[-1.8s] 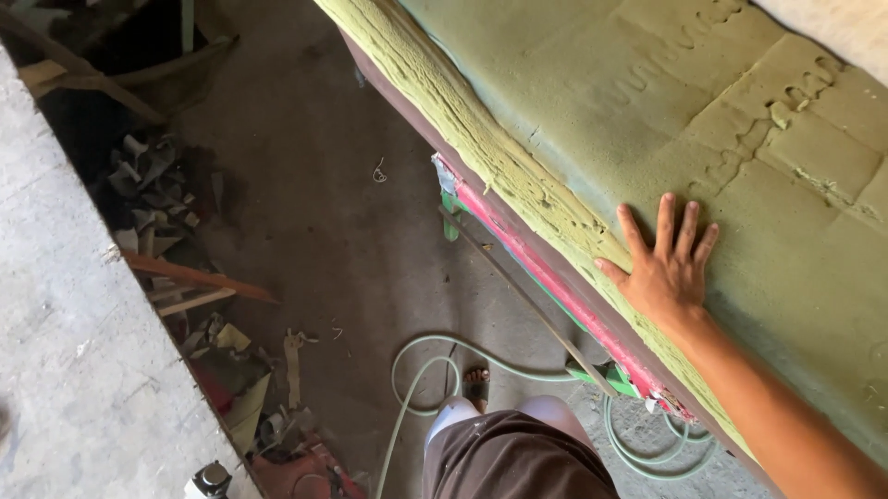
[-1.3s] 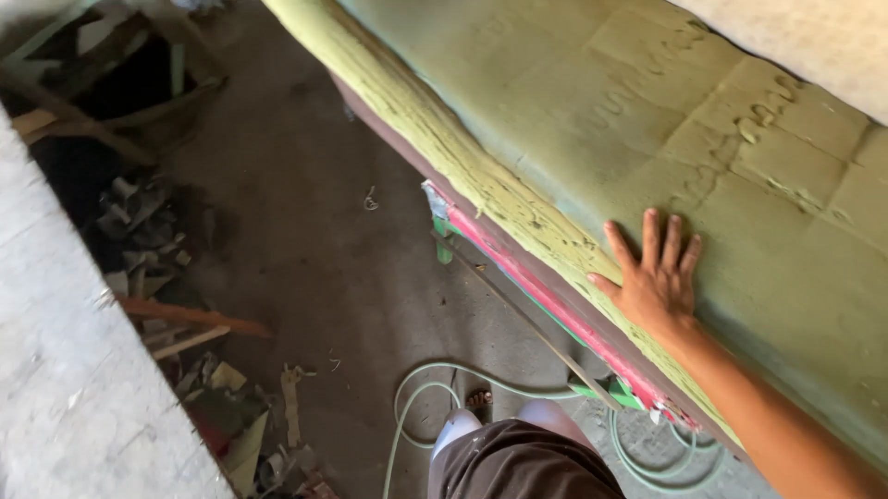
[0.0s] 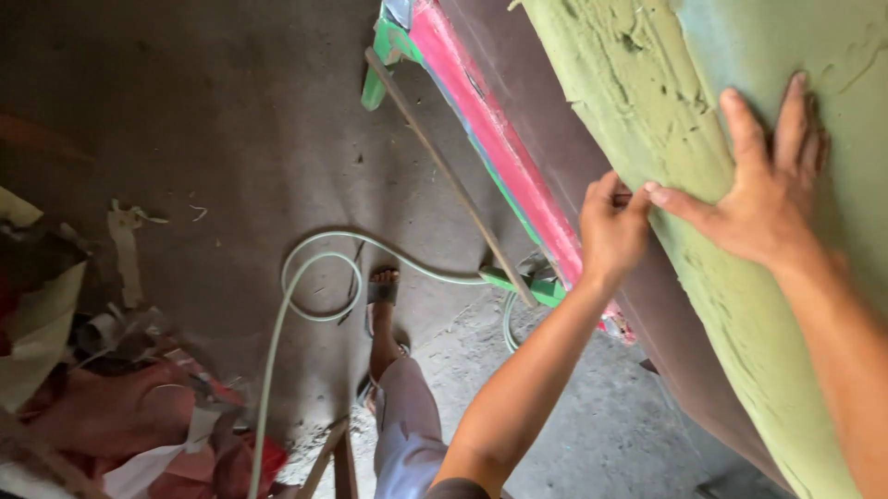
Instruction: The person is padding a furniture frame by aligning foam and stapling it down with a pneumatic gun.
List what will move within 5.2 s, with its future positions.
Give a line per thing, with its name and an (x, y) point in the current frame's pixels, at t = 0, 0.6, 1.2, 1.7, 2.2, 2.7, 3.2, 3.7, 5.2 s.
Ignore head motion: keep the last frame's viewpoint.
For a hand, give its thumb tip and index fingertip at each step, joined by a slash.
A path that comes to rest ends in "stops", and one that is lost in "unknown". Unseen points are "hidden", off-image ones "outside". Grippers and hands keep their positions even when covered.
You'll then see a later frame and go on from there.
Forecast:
black pneumatic staple gun: hidden hidden outside outside (452, 272) (587, 209) (585, 201) (557, 287) (633, 280)
left hand: (653, 184)/(637, 191) (646, 166)/(641, 169) (235, 387)/(206, 389) (55, 482)/outside (460, 296)/(450, 279) (562, 245)/(568, 224) (566, 231)/(555, 227) (551, 316)/(545, 308) (618, 297)/(619, 269)
right hand: (667, 199)/(729, 93) (663, 190)/(666, 101) unknown

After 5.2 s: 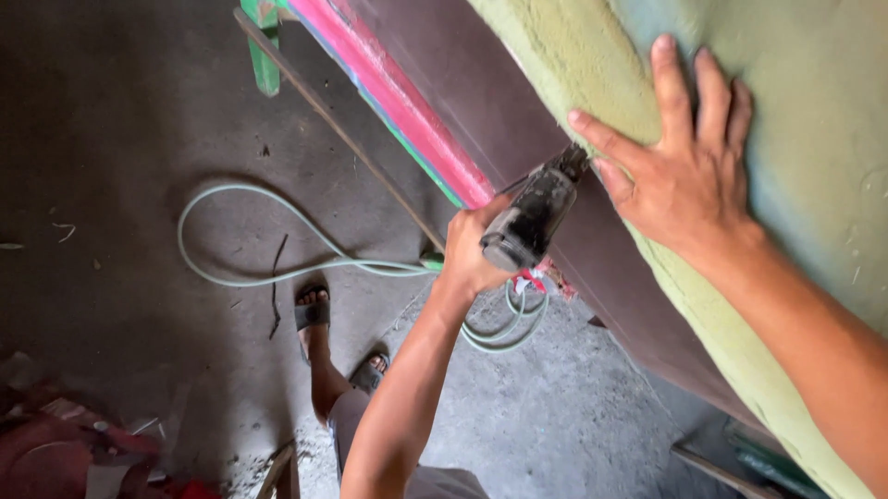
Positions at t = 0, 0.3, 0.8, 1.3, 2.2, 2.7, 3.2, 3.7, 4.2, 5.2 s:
black pneumatic staple gun: (533, 215) (539, 215) (560, 292) (573, 289) (587, 314) (624, 338) (619, 347) (635, 333) (640, 336) (682, 393)
left hand: (529, 246)/(526, 212) (541, 261)/(532, 198) (552, 318)/(558, 270) (561, 311)/(569, 264) (576, 343)/(580, 287) (616, 372)/(613, 311) (613, 374)/(613, 317) (627, 369)/(619, 305) (628, 372)/(622, 314) (673, 432)/(661, 366)
right hand: (604, 161)/(575, 114) (635, 228)/(636, 145) (620, 241)/(651, 165) (660, 201)/(635, 167) (687, 280)/(680, 220) (685, 255)/(669, 227) (685, 260)/(674, 231) (677, 253)/(668, 230) (747, 346)/(769, 296) (752, 338)/(786, 312)

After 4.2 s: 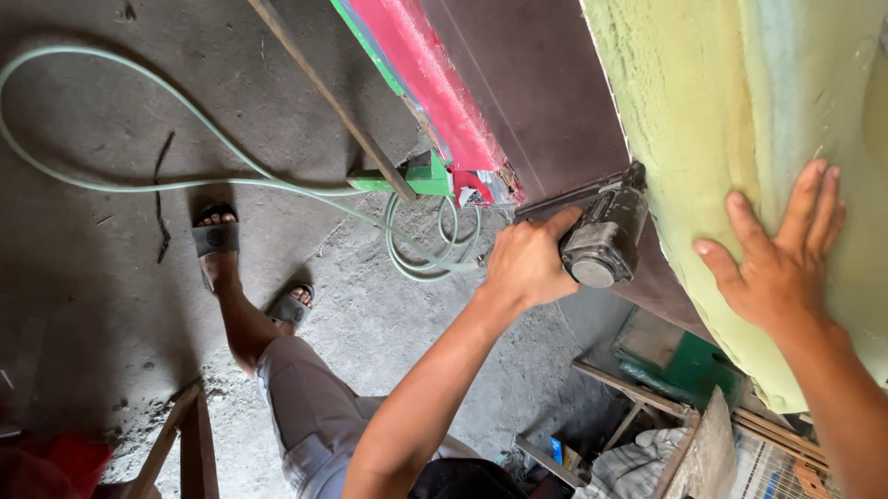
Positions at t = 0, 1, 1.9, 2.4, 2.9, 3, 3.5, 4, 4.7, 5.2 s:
black pneumatic staple gun: (606, 233) (631, 298) (607, 366) (643, 327) (642, 316) (641, 318) (660, 350) (648, 358) (654, 354) (670, 347)
left hand: (585, 276)/(581, 216) (617, 336)/(607, 275) (594, 390)/(593, 338) (628, 352)/(627, 304) (632, 346)/(625, 298) (629, 350)/(621, 297) (646, 376)/(645, 327) (645, 382)/(639, 333) (652, 380)/(650, 334) (666, 374)/(661, 333)
right hand: (695, 248)/(729, 192) (702, 239)/(748, 206) unknown

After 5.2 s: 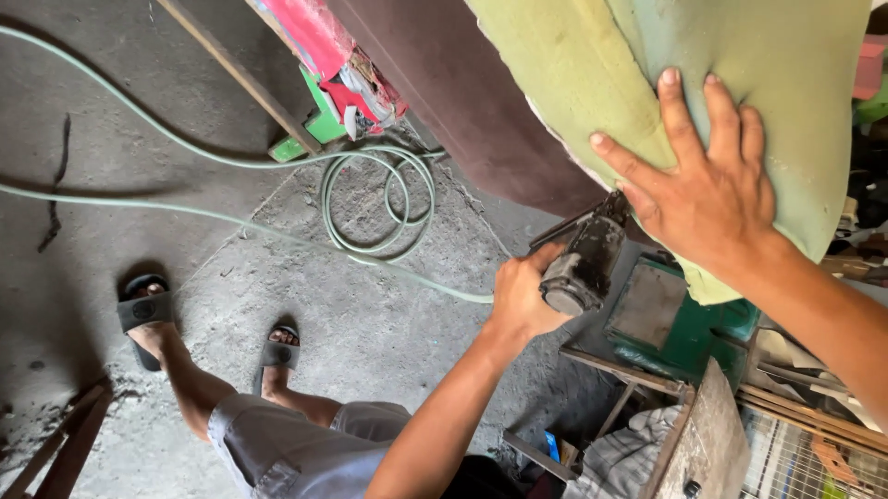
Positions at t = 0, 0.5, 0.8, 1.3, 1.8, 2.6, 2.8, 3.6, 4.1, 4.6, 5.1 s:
black pneumatic staple gun: (584, 259) (588, 288) (605, 294) (615, 297) (630, 297) (658, 318) (661, 320) (666, 322) (650, 331) (644, 316) (550, 275)
left hand: (582, 294)/(574, 245) (574, 311)/(577, 258) (589, 313)/(588, 263) (587, 317)/(589, 263) (601, 314)/(598, 265) (620, 338)/(619, 281) (618, 343)/(617, 284) (626, 340)/(625, 295) (610, 342)/(614, 300) (626, 329)/(615, 278) (534, 292)/(539, 258)
right hand: (627, 192)/(598, 140) (649, 242)/(648, 169) (652, 241)/(647, 168) (683, 244)/(667, 172) (678, 236)/(658, 178) (678, 226)/(664, 185) (676, 224)/(661, 186) (682, 223)/(667, 187) (687, 228)/(669, 190) (684, 235)/(674, 171) (664, 214)/(675, 137)

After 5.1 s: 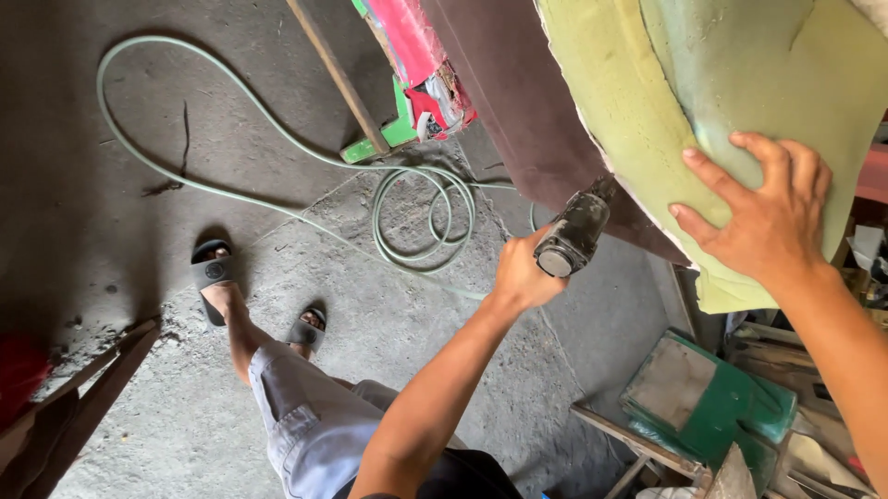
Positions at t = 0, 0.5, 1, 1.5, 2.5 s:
black pneumatic staple gun: (573, 233) (572, 218) (383, 280) outside outside
left hand: (557, 272)/(565, 246) (556, 259)/(561, 230) (397, 308)/(398, 302) outside (739, 298)/(808, 300)
right hand: (676, 219)/(689, 155) (668, 210)/(682, 162) (704, 252)/(771, 174) (688, 170)/(771, 102) (693, 277)/(714, 282)

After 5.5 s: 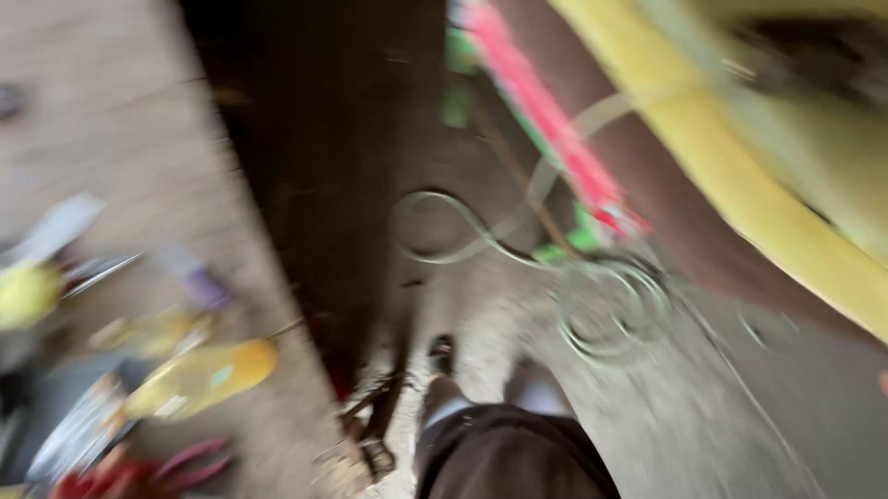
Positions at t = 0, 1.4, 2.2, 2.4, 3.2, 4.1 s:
red-handled scissors: (178, 469) outside (870, 363) (874, 371) outside hidden
left hand: (193, 397)/(180, 392) (874, 426)/(838, 415) (848, 320)/(834, 319) (851, 325)/(840, 321) outside/(878, 357) (866, 337)/(874, 343)

